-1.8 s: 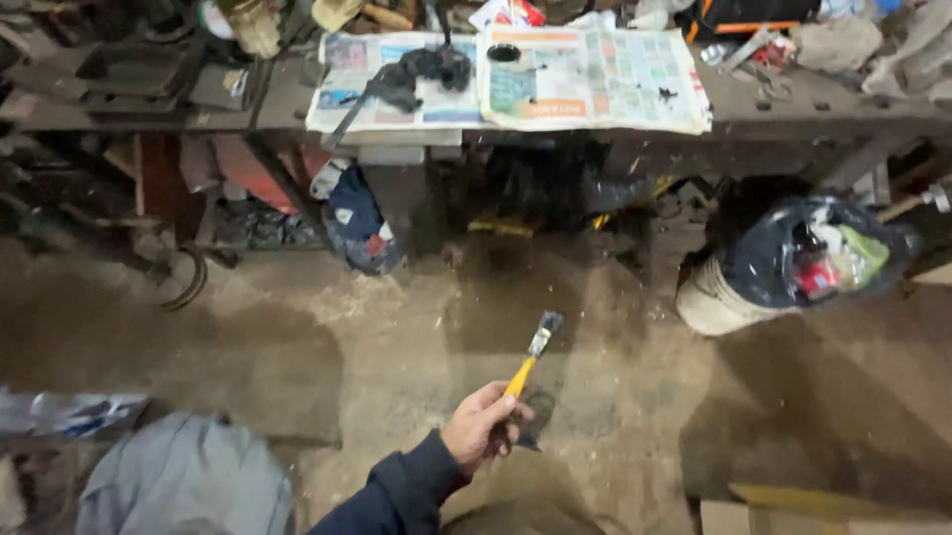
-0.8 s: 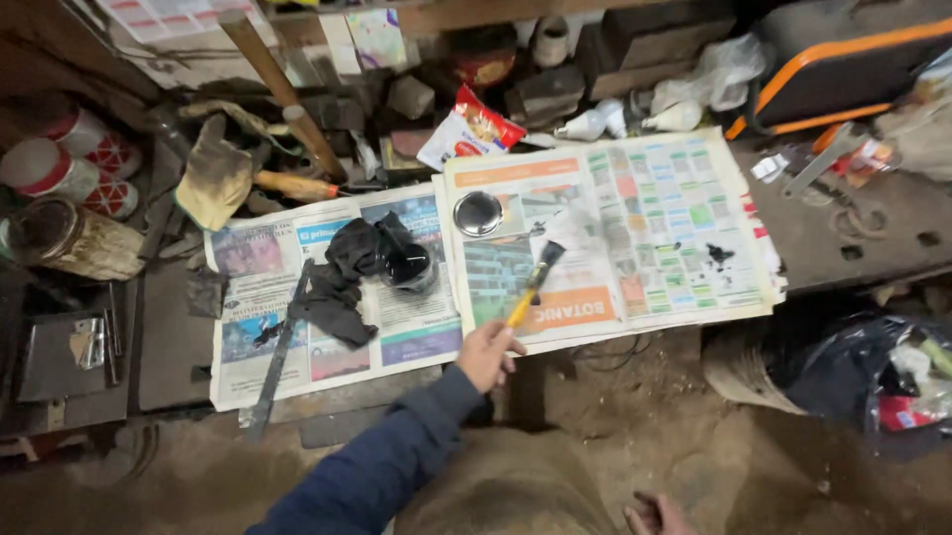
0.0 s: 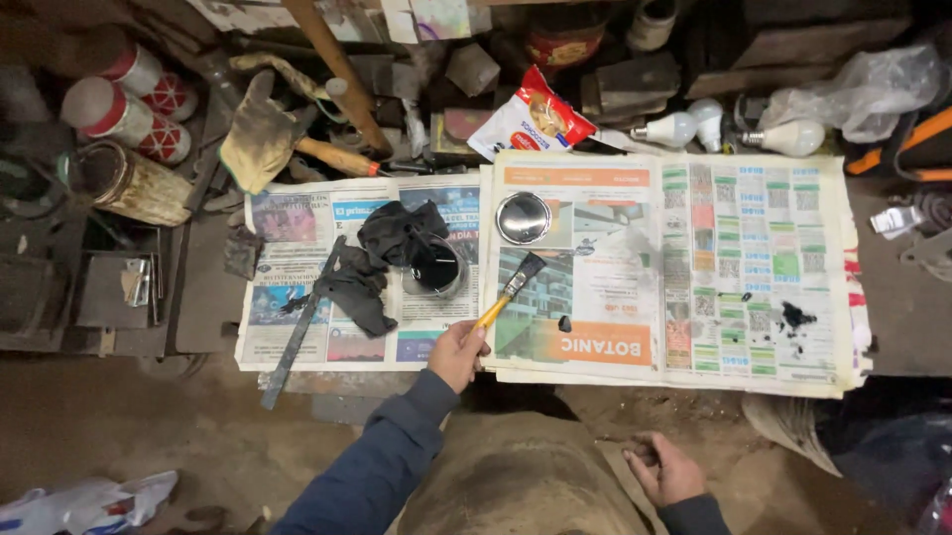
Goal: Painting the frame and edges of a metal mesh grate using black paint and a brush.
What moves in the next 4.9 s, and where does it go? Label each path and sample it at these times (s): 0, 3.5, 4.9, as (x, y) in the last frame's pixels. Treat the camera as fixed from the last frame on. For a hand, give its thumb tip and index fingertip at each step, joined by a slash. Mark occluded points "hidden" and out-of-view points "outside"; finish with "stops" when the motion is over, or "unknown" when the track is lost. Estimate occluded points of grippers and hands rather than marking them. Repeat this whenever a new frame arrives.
yellow-handled paintbrush: (504, 297) outside outside
left hand: (482, 332)/(484, 327) outside outside
right hand: (629, 453)/(640, 437) outside outside

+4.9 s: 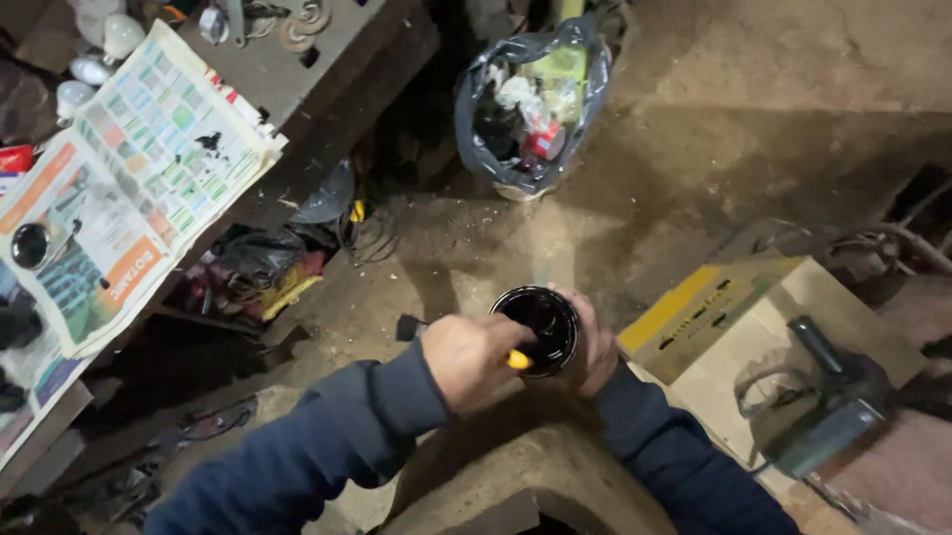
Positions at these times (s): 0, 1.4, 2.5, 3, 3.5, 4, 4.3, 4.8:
yellow-handled paintbrush: (424, 333) (31, 380) (22, 385) (19, 388) (38, 414) (12, 413) (18, 422) outside
open can of black paint: (537, 331) (169, 326) (155, 320) (158, 325) (167, 334) (159, 345) (156, 336) (106, 304)
paint-coated stirring stick: hidden hidden (103, 346) (102, 338) (118, 361) (109, 365) (103, 367) outside
left hand: (517, 370)/(525, 341) (115, 354)/(109, 336) (101, 362)/(96, 350) (95, 363)/(90, 347) (112, 384)/(107, 378) (88, 388)/(80, 371) (107, 391)/(93, 377) outside
right hand: (521, 370)/(569, 291) (185, 355)/(147, 283) (173, 348)/(130, 276) (179, 348)/(131, 281) (191, 361)/(139, 291) (181, 365)/(124, 306) (190, 353)/(126, 291) (128, 339)/(67, 270)

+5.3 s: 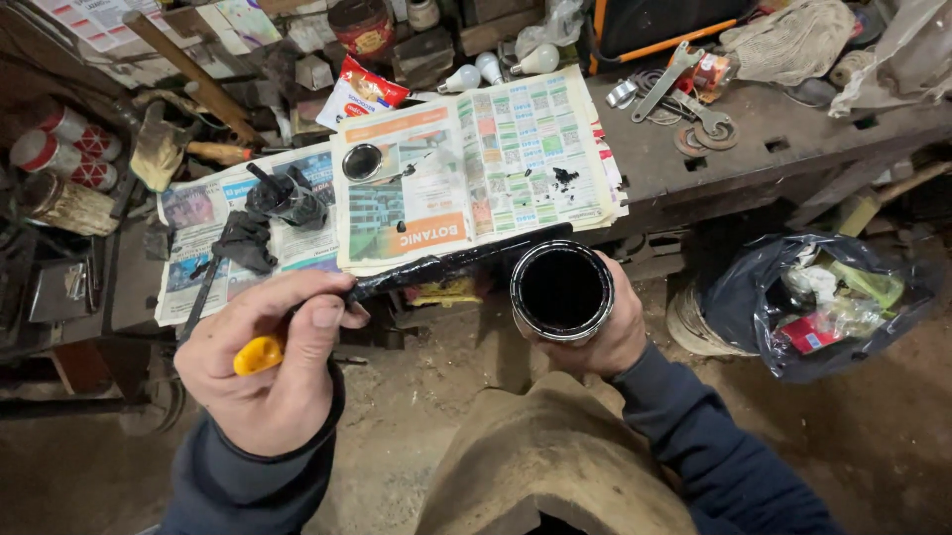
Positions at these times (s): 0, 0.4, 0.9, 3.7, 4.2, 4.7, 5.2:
yellow-handled paintbrush: (262, 352) (355, 361) (384, 335) hidden hidden hidden (371, 238)
open can of black paint: (562, 294) (557, 301) (485, 265) hidden hidden hidden (456, 190)
paint-coated stirring stick: (454, 263) (486, 293) hidden hidden hidden hidden hidden
left hand: (326, 294)/(333, 276) (411, 321)/(414, 302) (378, 300)/(374, 279) outside outside outside outside
right hand: (528, 329)/(577, 251) (528, 338)/(570, 259) (460, 299)/(485, 225) unknown

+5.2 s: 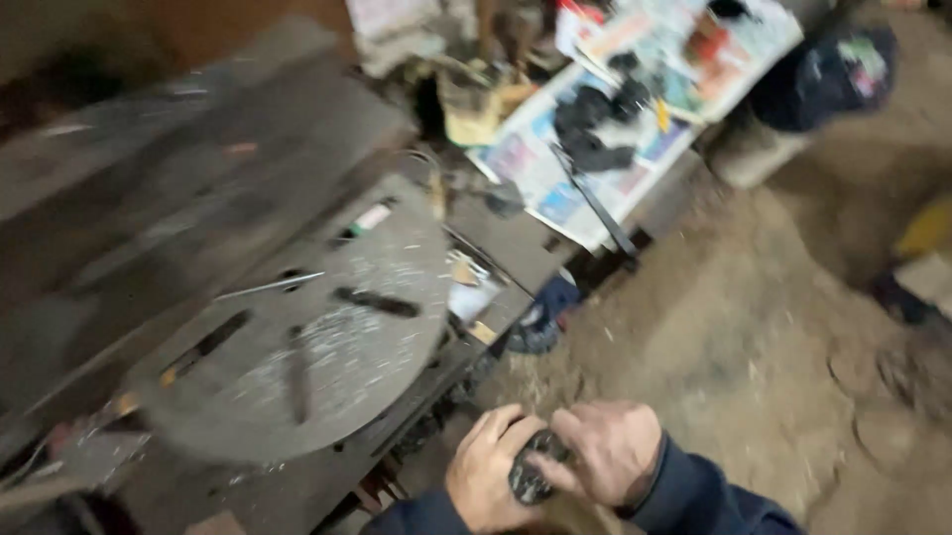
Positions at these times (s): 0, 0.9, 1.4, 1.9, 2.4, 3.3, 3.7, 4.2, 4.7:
dark plastic solvent bottle: (533, 470) (825, 137) (796, 5) outside outside outside outside (803, 20) (784, 11)
small dark bottle cap: hidden outside (857, 59) (819, 10) (814, 1) outside outside outside outside
left hand: (550, 497)/(540, 425) (810, 183)/(804, 143) (793, 44)/(773, 14) (791, 3)/outside outside/(739, 11) outside/(738, 14) (796, 11)/outside (803, 50)/(769, 24) (785, 45)/(752, 19)
right hand: (532, 466)/(567, 445) outside/(924, 136) (845, 98)/(832, 89) (815, 49)/(796, 42) (812, 38)/(791, 36) (813, 27)/(793, 25) outside (800, 16)/(779, 25) outside

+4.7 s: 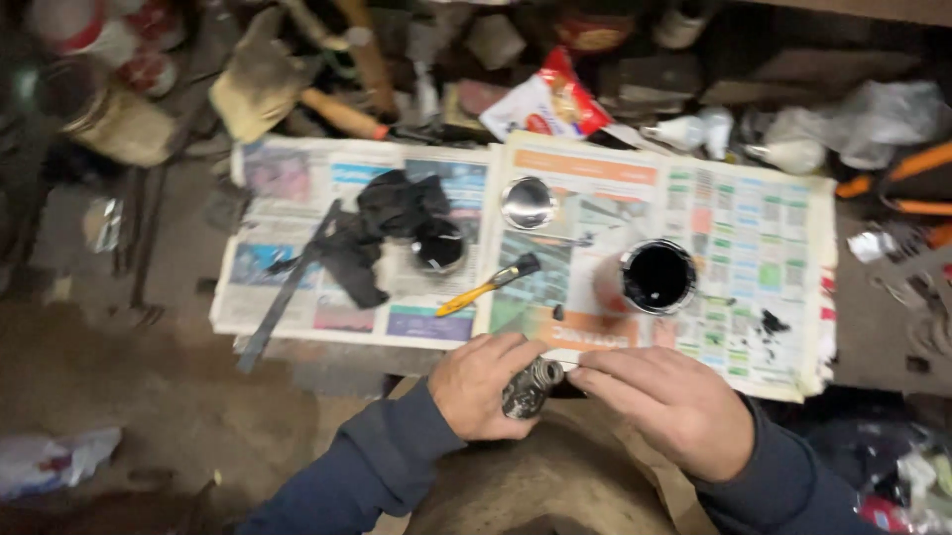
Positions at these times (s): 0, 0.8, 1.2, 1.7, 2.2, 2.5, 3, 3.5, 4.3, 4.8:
open can of black paint: (649, 278) (649, 278) (649, 278) (649, 278) (649, 278) (649, 278) (649, 278) (636, 284) (652, 377) (675, 467)
paint-coated stirring stick: hidden hidden hidden hidden hidden hidden hidden (636, 296) (679, 390) hidden
dark plastic solvent bottle: (525, 391) (570, 314) (567, 315) (610, 300) (566, 398) (434, 346) (381, 293) stops
small dark bottle cap: (645, 393) (745, 381) (744, 376) (741, 298) (590, 372) (432, 352) (361, 289) (355, 282) stops
left hand: (533, 418)/(546, 346) (627, 318)/(616, 279) (627, 320)/(612, 282) (642, 322)/(656, 266) (572, 424)/(585, 352) (464, 370)/(430, 310) (413, 309)/(336, 265) (635, 315)/(629, 283) (671, 384)/(664, 372) (690, 527)/(687, 507)
right hand: (617, 409)/(580, 377) (728, 410)/(724, 370) (729, 407)/(723, 365) (717, 333)/(723, 291) (604, 386)/(585, 352) (525, 435)/(568, 398) (624, 358)/(665, 324) (608, 312)/(656, 257) (621, 388)/(684, 337) (622, 464)/(712, 444)

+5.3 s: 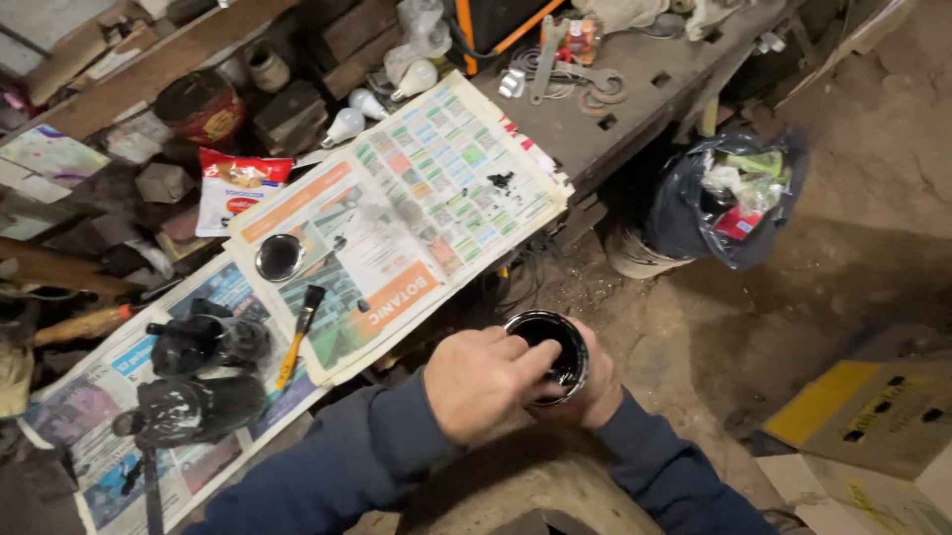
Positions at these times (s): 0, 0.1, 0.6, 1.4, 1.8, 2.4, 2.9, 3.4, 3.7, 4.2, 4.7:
open can of black paint: (547, 355) (580, 353) (668, 416) (699, 454) (688, 440) (685, 422) (706, 417) (702, 424) (707, 419) (715, 412) (706, 419)
paint-coated stirring stick: hidden hidden hidden hidden hidden (711, 442) (691, 419) (722, 434) (741, 444) hidden hidden
left hand: (555, 390)/(549, 356) (649, 454)/(629, 406) outside (690, 467)/(688, 443) (699, 466)/(690, 443) (690, 451)/(668, 429) (692, 430)/(681, 415) (718, 459)/(696, 442) (711, 458)/(704, 445) (746, 462)/(742, 442) (709, 439)/(698, 427)
right hand: (525, 389)/(562, 317) (562, 407)/(590, 328) (634, 437)/(652, 374) (649, 464)/(718, 404) (639, 455)/(708, 395) (648, 441)/(712, 376) (655, 437)/(730, 376) (657, 448)/(725, 377) (662, 442)/(734, 378) (671, 445)/(744, 375) (663, 444)/(743, 380)

